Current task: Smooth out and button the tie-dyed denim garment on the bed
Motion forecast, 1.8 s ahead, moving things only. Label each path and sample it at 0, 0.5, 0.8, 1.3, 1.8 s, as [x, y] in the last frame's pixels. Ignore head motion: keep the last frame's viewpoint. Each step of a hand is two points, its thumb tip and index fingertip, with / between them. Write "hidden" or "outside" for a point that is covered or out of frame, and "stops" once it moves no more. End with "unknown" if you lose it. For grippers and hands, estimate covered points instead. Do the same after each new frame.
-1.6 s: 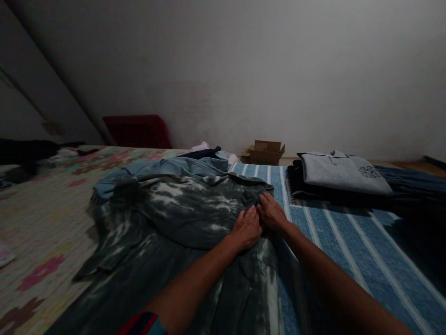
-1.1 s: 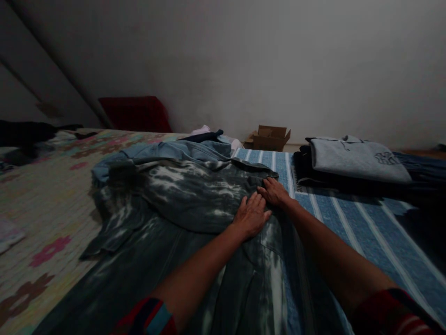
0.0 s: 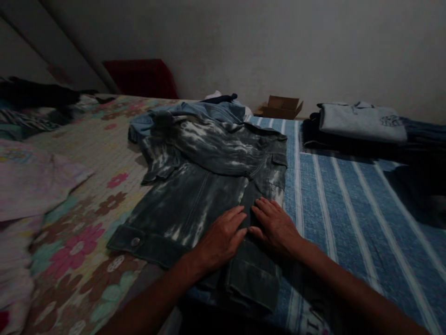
left hand: [243, 230]/[250, 219] [236, 249]/[233, 242] [246, 260]/[237, 231] [242, 264]/[242, 234] [234, 267]/[235, 245]
right hand: [250, 229]/[251, 209] [258, 278]/[253, 246] [268, 316]/[259, 272] [266, 303]/[248, 277] [252, 307]/[241, 284]

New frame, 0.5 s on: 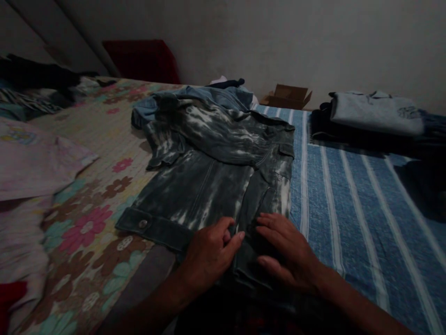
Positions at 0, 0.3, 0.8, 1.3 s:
left hand: [241, 233]/[237, 227] [250, 244]/[241, 217] [246, 247]/[246, 220] [237, 250]/[239, 230]
right hand: [262, 261]/[258, 231] [270, 295]/[263, 255] [268, 284]/[251, 260] [254, 286]/[244, 266]

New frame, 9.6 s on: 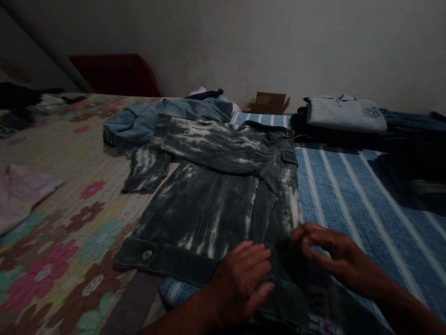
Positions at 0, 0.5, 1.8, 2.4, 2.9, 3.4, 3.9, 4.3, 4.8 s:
left hand: [271, 287]/[274, 272] [271, 268]/[273, 264] [261, 213]/[263, 221] [266, 219]/[266, 230] [269, 217]/[270, 226] [268, 220]/[275, 226] [267, 218]/[271, 224] stops

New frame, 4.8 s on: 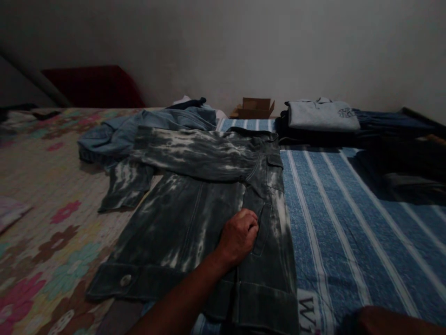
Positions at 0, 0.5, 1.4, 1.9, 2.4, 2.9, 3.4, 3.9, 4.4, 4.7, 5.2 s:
left hand: [255, 227]/[258, 235] [252, 233]/[257, 236] [231, 198]/[235, 199] [230, 187]/[232, 183] [231, 186]/[234, 187] [229, 192]/[234, 186] [219, 189]/[224, 184] [221, 186]/[224, 183] [221, 180]/[223, 182] stops

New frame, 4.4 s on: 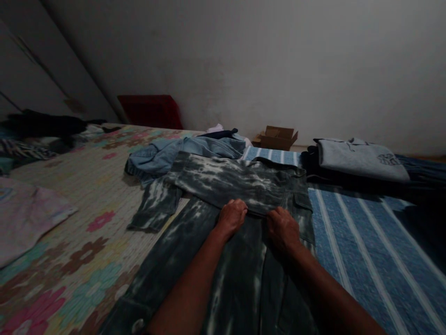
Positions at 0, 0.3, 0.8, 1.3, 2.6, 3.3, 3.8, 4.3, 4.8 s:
left hand: [246, 210]/[247, 212] [245, 209]/[248, 212] [244, 212]/[245, 214] [242, 215]/[243, 213] [270, 214]/[266, 200] [271, 215]/[265, 201] [265, 212]/[257, 200] [259, 201]/[260, 194] [268, 188]/[265, 180]
right hand: [270, 217]/[268, 220] [270, 218]/[269, 225] [270, 220]/[269, 225] [271, 223]/[267, 227] [276, 180]/[271, 182] [273, 174]/[274, 176] [270, 200]/[269, 203] [262, 212]/[266, 205] [263, 214]/[268, 209]

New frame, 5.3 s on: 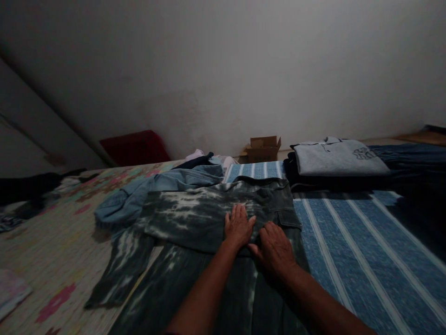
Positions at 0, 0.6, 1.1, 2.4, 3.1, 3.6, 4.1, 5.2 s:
dark tie-dyed denim jacket: [213, 254] [216, 255] [217, 255] [222, 258] [219, 256] [221, 259] stops
left hand: [253, 218]/[244, 208] [264, 215]/[262, 204] [264, 211]/[254, 200] [265, 212]/[255, 202] [257, 227]/[249, 212] [246, 233]/[231, 218] [239, 234]/[222, 222] [246, 246]/[236, 230]

